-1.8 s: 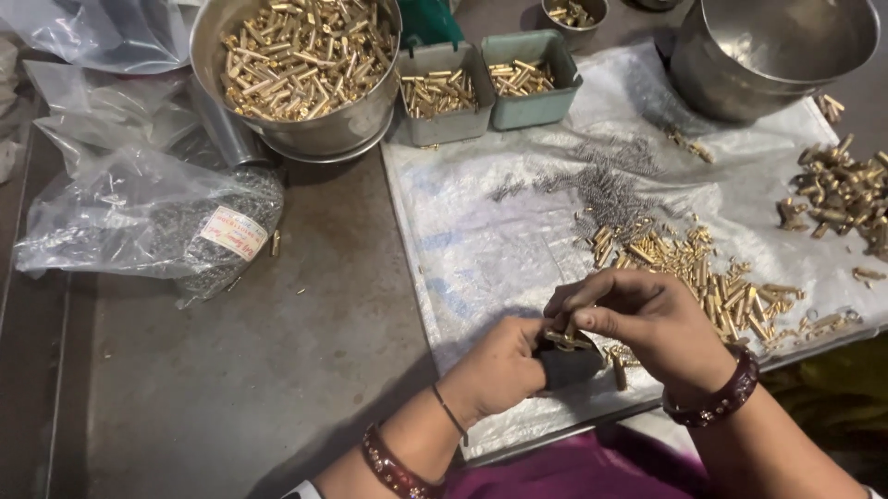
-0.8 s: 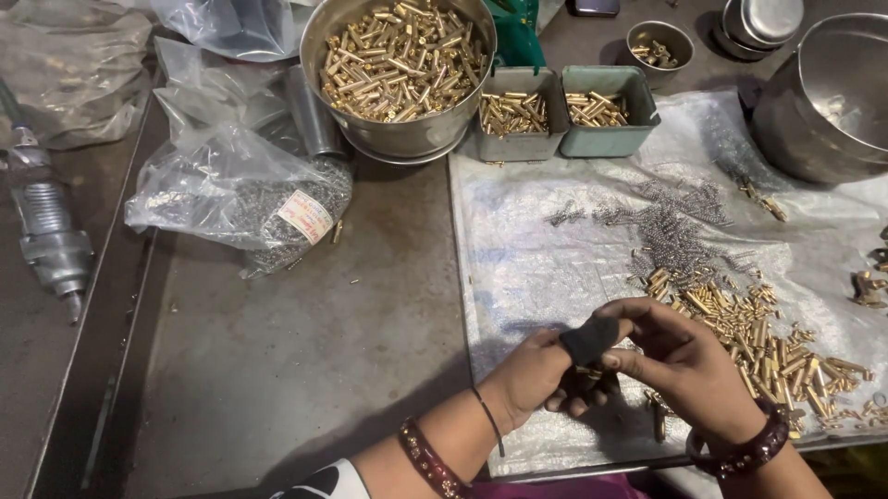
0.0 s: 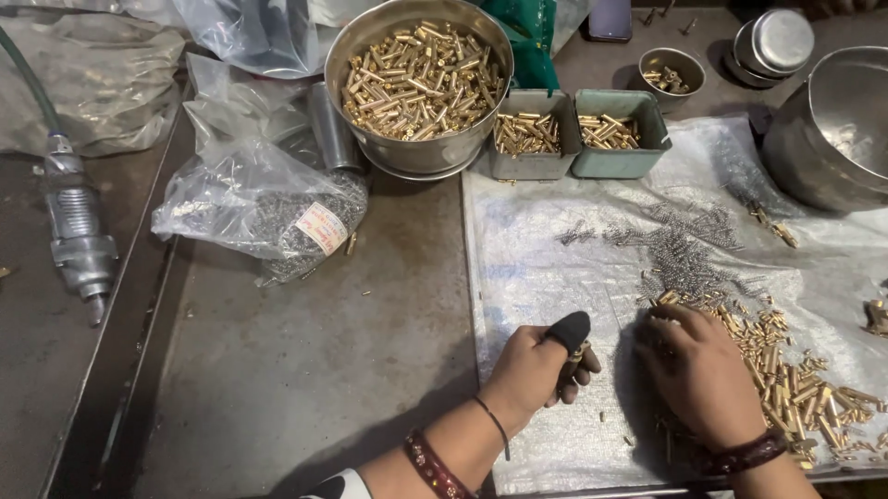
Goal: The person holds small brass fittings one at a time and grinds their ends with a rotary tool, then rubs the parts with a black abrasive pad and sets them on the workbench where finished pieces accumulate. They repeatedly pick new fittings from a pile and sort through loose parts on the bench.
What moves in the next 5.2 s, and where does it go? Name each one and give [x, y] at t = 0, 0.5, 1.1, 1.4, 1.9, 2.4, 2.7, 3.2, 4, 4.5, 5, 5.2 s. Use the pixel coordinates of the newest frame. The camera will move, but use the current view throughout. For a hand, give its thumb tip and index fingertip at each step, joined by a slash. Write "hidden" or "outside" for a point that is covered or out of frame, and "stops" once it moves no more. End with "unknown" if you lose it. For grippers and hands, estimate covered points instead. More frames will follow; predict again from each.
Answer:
grey pneumatic rotary tool with green hose: [76, 231] [76, 231] [76, 231] [76, 231] [76, 231] [76, 231] [76, 231] [76, 231] [76, 231] [79, 239] [79, 223] [338, 219]
cross-shaped brass fitting: [576, 355] [576, 369] [574, 362] [576, 357] [576, 348] [583, 365] [591, 380] [539, 326] [550, 322] [512, 376] stops
left hand: [583, 324]/[592, 370] [594, 333]/[596, 374] [574, 342]/[590, 374] [571, 335]/[596, 367] [568, 318]/[594, 360] [579, 334]/[589, 373] [598, 342]/[609, 387] [520, 281]/[578, 317] [541, 299]/[561, 304] [148, 223]/[73, 196] [117, 208]/[84, 182] [345, 247]/[329, 186]
right hand: [645, 349]/[647, 321] [649, 345]/[652, 323] [678, 341]/[681, 327] [651, 346]/[659, 335] [613, 367]/[604, 342] [598, 381]/[601, 363] [605, 394]/[609, 371] [623, 367]/[627, 357] [594, 377]/[599, 364] [583, 373]/[591, 359] [583, 371]/[588, 359] [561, 368]/[551, 328]

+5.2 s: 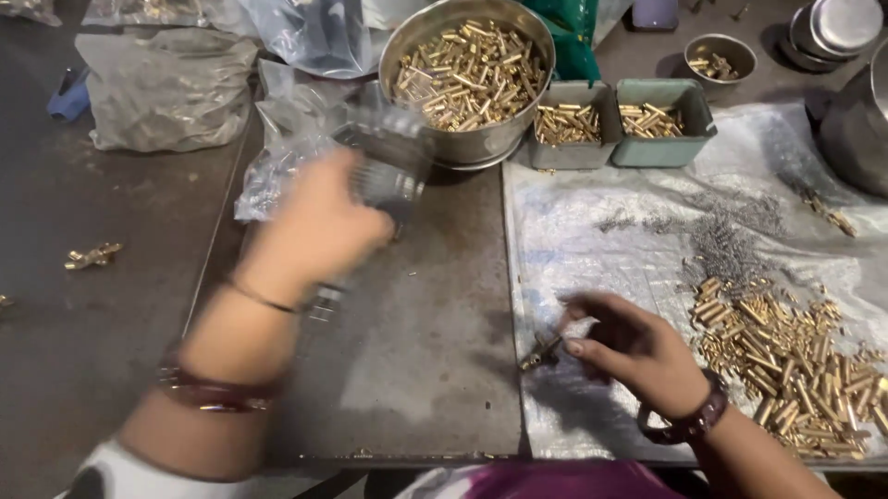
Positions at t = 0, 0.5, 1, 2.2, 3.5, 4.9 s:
grey pneumatic rotary tool with green hose: [368, 194] [664, 351] [780, 450] [774, 457] [769, 418] [710, 445]
cross-shaped brass fitting: [541, 356] [537, 342] [532, 329] [545, 362] [551, 380] [608, 401]
left hand: [375, 221]/[362, 167] [615, 327]/[616, 295] [534, 374]/[539, 344] [553, 311]/[585, 357] [558, 370]/[600, 356] [639, 427]/[663, 369]
right hand: [580, 345]/[572, 308] [630, 388]/[609, 358] [694, 479]/[720, 420] [711, 483]/[745, 415] [751, 448]/[739, 381] outside/[691, 457]

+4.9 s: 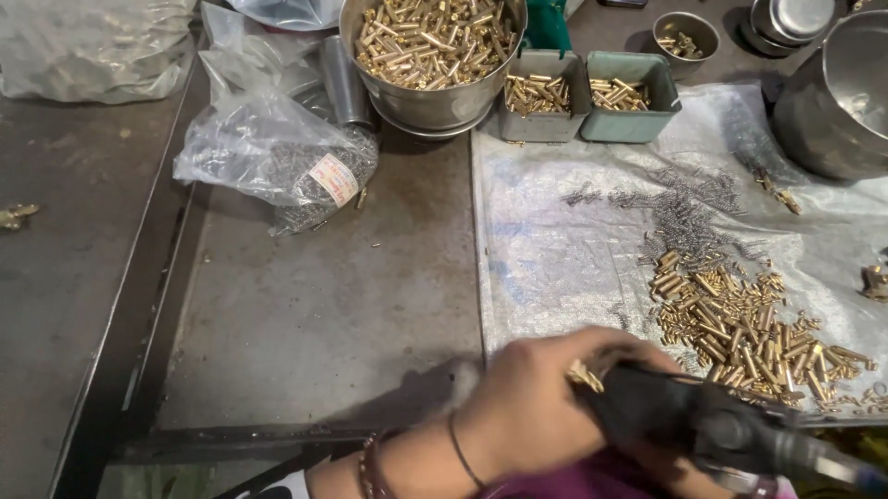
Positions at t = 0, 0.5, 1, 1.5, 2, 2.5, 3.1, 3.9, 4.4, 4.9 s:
grey pneumatic rotary tool with green hose: [680, 413] [713, 400] [707, 384] [707, 376] [706, 377] [706, 382] [698, 387] [666, 312] stops
cross-shaped brass fitting: [583, 374] [507, 336] [503, 337] [501, 341] [505, 344] [507, 348] [509, 351] [542, 347] [558, 322] [578, 311]
left hand: [614, 398]/[639, 341] [516, 293]/[556, 325] [510, 292]/[563, 312] [512, 298]/[558, 310] [516, 301]/[560, 313] [521, 317]/[564, 319] [523, 324]/[567, 326] [559, 283]/[564, 320] [554, 281]/[576, 299] [548, 325]/[572, 295]
right hand: [632, 483]/[657, 426] [667, 419]/[686, 356] [687, 415]/[684, 352] [693, 403]/[684, 345] [689, 403]/[680, 342] [690, 411]/[680, 348] [676, 417]/[673, 351] [591, 355]/[589, 336] [581, 328]/[581, 340] [611, 306]/[597, 340]

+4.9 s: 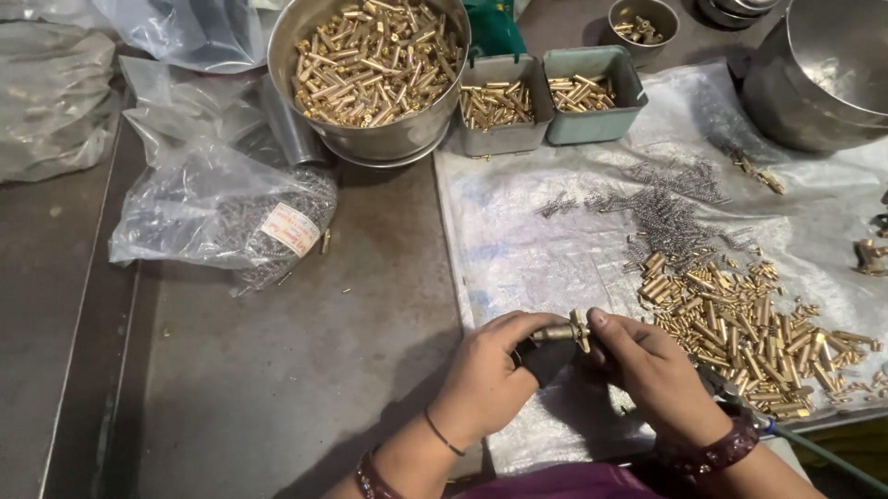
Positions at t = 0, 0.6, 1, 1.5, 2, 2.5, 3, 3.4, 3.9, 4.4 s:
grey pneumatic rotary tool with green hose: [673, 369] [673, 369] [673, 369] [673, 369] [673, 369] [673, 369] [673, 369] [639, 373] [644, 382] [638, 342]
cross-shaped brass fitting: [569, 331] [575, 338] [567, 336] [574, 338] [573, 339] [573, 343] [548, 356] [509, 336] [554, 384] [539, 376]
left hand: [539, 356]/[560, 320] [556, 344]/[571, 350] [544, 343]/[569, 330] [538, 358]/[569, 324] [539, 345]/[571, 318] [545, 349]/[567, 350] [540, 312]/[578, 333] [531, 334]/[536, 332] [581, 420]/[566, 376] [592, 417]/[582, 388]
right hand: [603, 318]/[593, 355] [601, 344]/[596, 340] [591, 340]/[589, 350] [593, 332]/[574, 357] [598, 337]/[584, 364] [592, 336]/[594, 352] [583, 362]/[584, 340] [628, 384]/[622, 320] [659, 385]/[624, 341] [695, 370]/[763, 284]

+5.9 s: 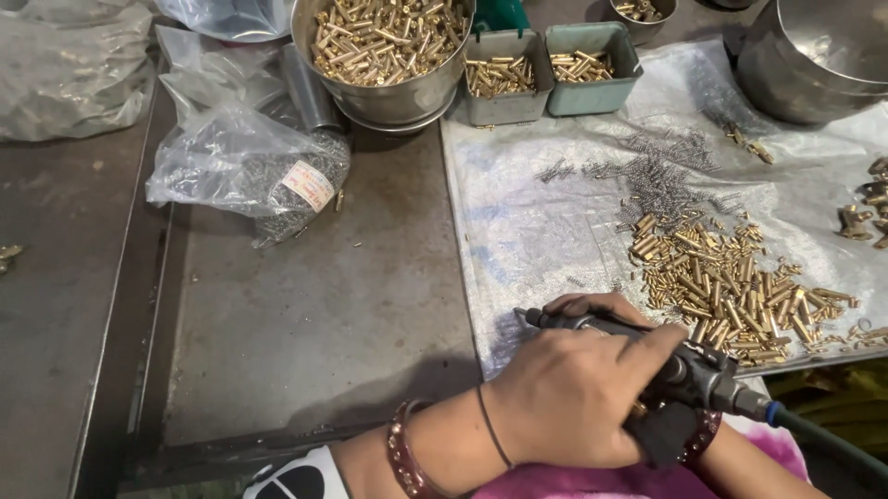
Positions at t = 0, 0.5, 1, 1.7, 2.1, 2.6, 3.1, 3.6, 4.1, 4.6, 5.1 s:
grey pneumatic rotary tool with green hose: [645, 353] [749, 379] [757, 353] [757, 366] [769, 368] [761, 358] [748, 399] [751, 376] [751, 413] [722, 440] [724, 408]
cross-shaped brass fitting: hidden [519, 310] [524, 316] [534, 325] [531, 322] [531, 324] [532, 326] [527, 329] [536, 332] [539, 341] [513, 317]
left hand: [669, 436]/[665, 323] [521, 262]/[568, 290] [540, 268]/[593, 290] [562, 306]/[609, 302] [553, 278]/[603, 306] [530, 271]/[556, 280] [536, 265]/[598, 314] [542, 285]/[594, 304] [552, 299]/[603, 314] [563, 302]/[607, 326] [522, 279]/[561, 299]
right hand: [610, 316]/[575, 305] [682, 404]/[713, 333] [713, 383]/[711, 309] [707, 398]/[702, 322] [718, 401]/[717, 321] [705, 391]/[713, 319] [670, 413]/[687, 347] [688, 406]/[690, 335] [671, 432]/[696, 363] [712, 439]/[680, 429] [643, 427]/[659, 372]

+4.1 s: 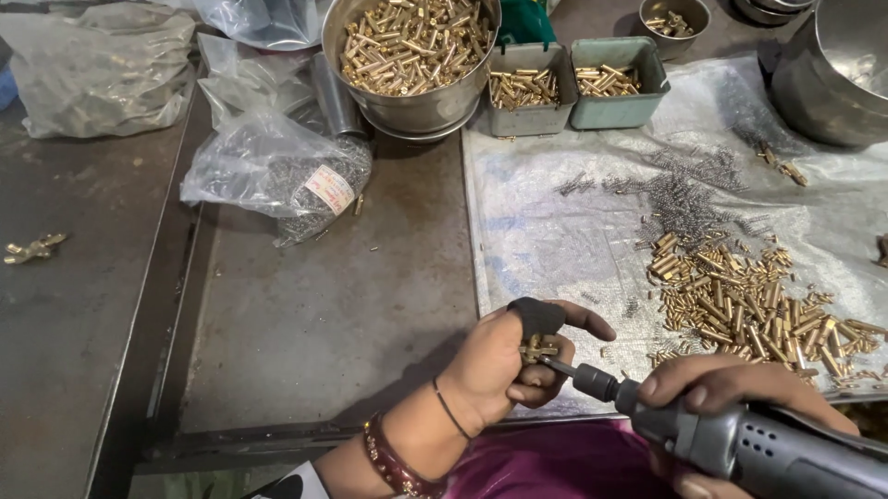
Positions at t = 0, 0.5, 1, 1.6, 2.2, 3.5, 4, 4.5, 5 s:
grey pneumatic rotary tool with green hose: [756, 450] [723, 476] [728, 443] [617, 452] [621, 436] [627, 278] [365, 292] stops
cross-shaped brass fitting: [537, 349] [539, 358] [517, 332] hidden hidden [480, 324] [488, 315] [527, 276] [572, 296]
left hand: [555, 316]/[607, 335] [566, 320]/[610, 348] [528, 294]/[567, 316] [560, 301]/[560, 259] [565, 337]/[575, 268] [470, 261]/[510, 267] [467, 250]/[510, 283] [549, 280]/[555, 257] [572, 318]/[597, 286]
right hand: [669, 463]/[699, 393] [711, 474]/[679, 461] [641, 455]/[660, 399] [609, 458]/[554, 396] [589, 370]/[581, 317] [674, 272]/[641, 284] [528, 345]/[523, 326] [592, 315]/[595, 298] [624, 305]/[614, 290]

